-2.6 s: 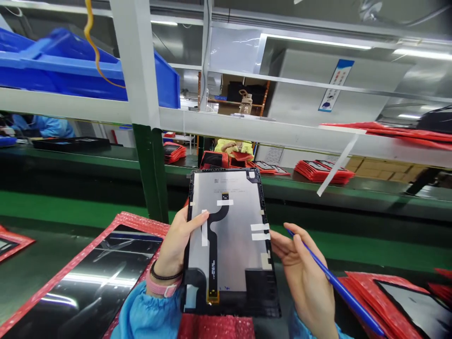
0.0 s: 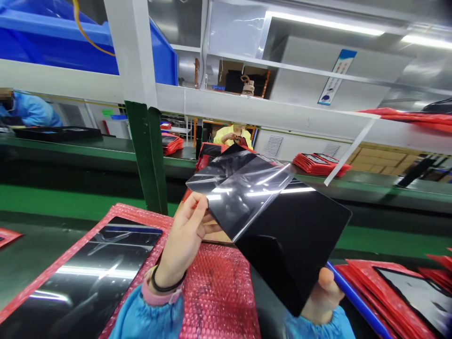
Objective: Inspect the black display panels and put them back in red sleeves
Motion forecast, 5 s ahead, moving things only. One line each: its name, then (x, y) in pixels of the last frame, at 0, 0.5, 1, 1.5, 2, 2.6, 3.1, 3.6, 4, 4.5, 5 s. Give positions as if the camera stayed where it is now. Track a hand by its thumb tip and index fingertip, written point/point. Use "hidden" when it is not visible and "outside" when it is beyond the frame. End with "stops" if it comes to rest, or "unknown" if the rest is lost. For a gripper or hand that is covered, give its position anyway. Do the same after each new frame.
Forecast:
black display panel: (272, 221) (216, 195) (221, 194) (227, 209) (222, 234) (230, 241) (237, 252) (236, 249) (246, 254) (263, 261) (289, 261)
blue pen: (317, 290) (292, 286) (308, 286) (320, 297) (355, 312) (354, 305) (323, 304) (295, 285) (359, 295) (363, 279) (367, 265)
left hand: (208, 199)/(207, 208) (167, 213)/(175, 215) (161, 200)/(169, 204) (166, 193)/(169, 201) (166, 192)/(169, 203) (176, 199)/(184, 210) (189, 208)/(197, 216) (200, 220)/(205, 229) (206, 236)/(215, 249) (220, 252)/(231, 264) (241, 278)/(201, 231)

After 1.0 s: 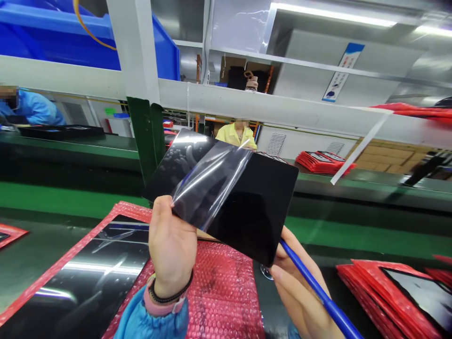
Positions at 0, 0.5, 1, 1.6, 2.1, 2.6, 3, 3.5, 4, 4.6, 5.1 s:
black display panel: (226, 193) (232, 208) (228, 235) (235, 241) (243, 253) (243, 250) (252, 255) (269, 263) (297, 262) (301, 264) (306, 261)
blue pen: (319, 290) (333, 302) (373, 321) (367, 311) (335, 310) (305, 288) (373, 300) (377, 283) (381, 269) (352, 258) (358, 261)
left hand: (164, 199)/(173, 203) (169, 192)/(172, 200) (170, 191)/(173, 202) (180, 198)/(188, 210) (193, 208)/(202, 216) (205, 220)/(209, 229) (211, 236)/(220, 249) (226, 253)/(237, 265) (246, 278)/(205, 230) (264, 291)/(246, 234) unknown
right hand: (276, 262)/(277, 220) (279, 256)/(269, 254) (321, 291)/(303, 255) (293, 256)/(284, 247) (271, 275)/(266, 260) (256, 283)/(288, 254) (293, 267)/(321, 287) (310, 273)/(314, 302) (334, 243)/(373, 252) (321, 234)/(346, 231) (330, 234)/(353, 235)

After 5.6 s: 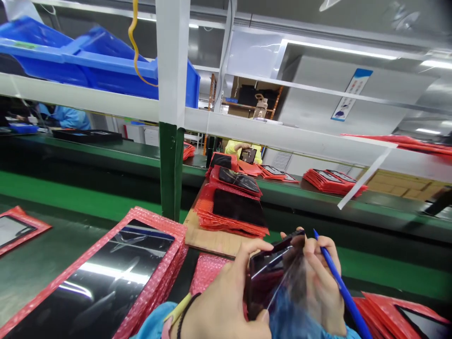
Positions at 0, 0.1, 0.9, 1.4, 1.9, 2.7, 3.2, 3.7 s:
black display panel: (279, 287) (274, 285) (267, 293) (264, 294) (266, 294) (290, 284) (290, 284) (286, 284)
blue pen: (342, 284) (333, 280) (345, 280) (339, 276) (334, 272) (368, 298) (372, 298) (375, 301)
left hand: (258, 318)/(271, 250) (261, 312)/(267, 243) (239, 225)/(243, 220) (237, 222)/(243, 218) (236, 223)/(244, 218) outside/(268, 229) (268, 304)/(273, 237) (267, 310)/(273, 232)
right hand: (305, 247)/(315, 246) (296, 244)/(307, 242) (300, 245)/(314, 244) unknown

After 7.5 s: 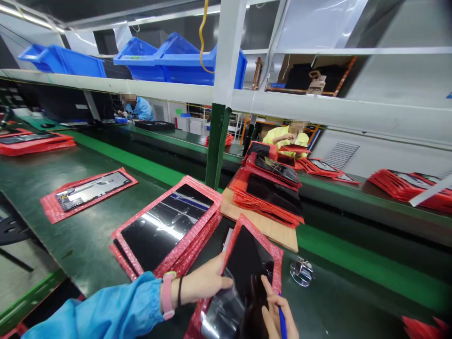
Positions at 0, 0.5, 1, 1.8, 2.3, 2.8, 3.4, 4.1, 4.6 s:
black display panel: (239, 287) (159, 245) (157, 224) (163, 217) stops
black display panel: hidden (240, 271) (240, 271) (240, 271) (240, 271) (256, 287) (295, 263) (299, 216) (297, 204)
red bubble-wrap sleeve: (240, 281) (174, 242) (164, 227) (167, 218) stops
blue pen: (282, 320) (315, 301) (319, 295) (281, 320) (290, 316) (309, 318) outside (366, 288) (359, 288)
left hand: (233, 286)/(245, 262) (153, 206)/(162, 194) (150, 195)/(156, 187) (212, 279)/(215, 262) (213, 264)/(212, 250) (239, 271)/(232, 249) (254, 229)/(245, 207) (269, 204)/(262, 188) (269, 205)/(267, 190)
right hand: (269, 305)/(269, 307) (305, 291)/(303, 274) (303, 289)/(302, 271) (250, 299)/(264, 318) (256, 291)/(267, 314) (282, 286)/(281, 300) (322, 278)/(301, 267) (313, 233)/(313, 248) (315, 233)/(312, 251)

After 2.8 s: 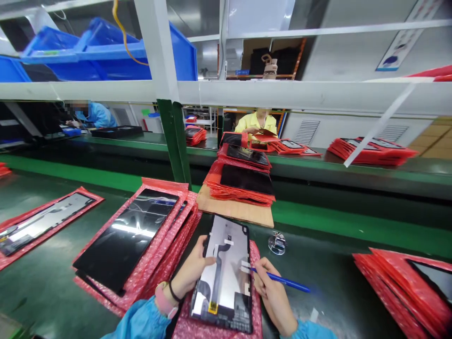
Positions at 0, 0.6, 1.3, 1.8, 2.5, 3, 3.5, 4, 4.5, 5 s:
black display panel: (225, 271) (233, 245) (234, 200) (237, 188) (252, 186) (257, 175) (252, 197) (203, 161) (220, 165) (224, 178)
blue pen: (281, 280) (324, 286) (311, 244) (308, 245) (336, 244) (341, 263) (309, 255) (281, 248) (283, 250) (304, 258)
left hand: (219, 259)/(212, 240) (218, 218)/(211, 199) (230, 191)/(224, 177) (232, 192)/(230, 178) (241, 217)/(265, 214) (241, 211)/(244, 217) (208, 185)/(209, 181) (184, 181)/(187, 178) (187, 178)/(191, 175) (185, 179)/(188, 177)
right hand: (257, 260)/(260, 272) (281, 245)/(267, 241) (271, 208)/(274, 221) (274, 208)/(274, 224) (316, 220)/(283, 227) (315, 240)/(298, 237) unknown

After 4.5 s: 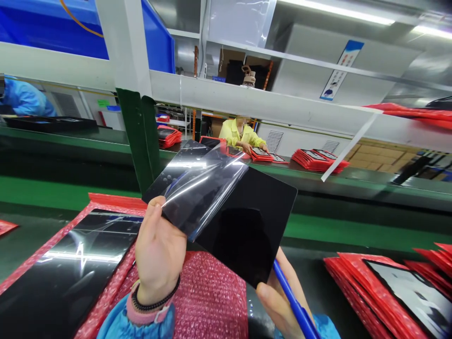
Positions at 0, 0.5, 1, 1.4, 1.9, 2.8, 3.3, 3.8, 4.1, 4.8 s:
black display panel: (226, 209) (224, 225) (216, 237) (221, 246) (232, 258) (233, 261) (244, 272) (270, 270) (269, 269) (272, 265)
blue pen: (295, 303) (317, 308) (345, 321) (344, 305) (316, 307) (299, 298) (335, 289) (372, 279) (328, 257) (316, 252)
left hand: (160, 201)/(166, 197) (157, 201)/(161, 199) (156, 197)/(159, 205) (167, 203)/(165, 213) (185, 213)/(199, 211) (198, 226)/(205, 225) (210, 245)/(227, 249) (229, 265)/(213, 221) (243, 279)/(219, 226) unknown
right hand: (266, 282)/(257, 230) (268, 275)/(266, 256) (293, 285)/(284, 261) (281, 266)/(274, 263) (262, 271)/(261, 251) (257, 282)/(278, 272) unknown

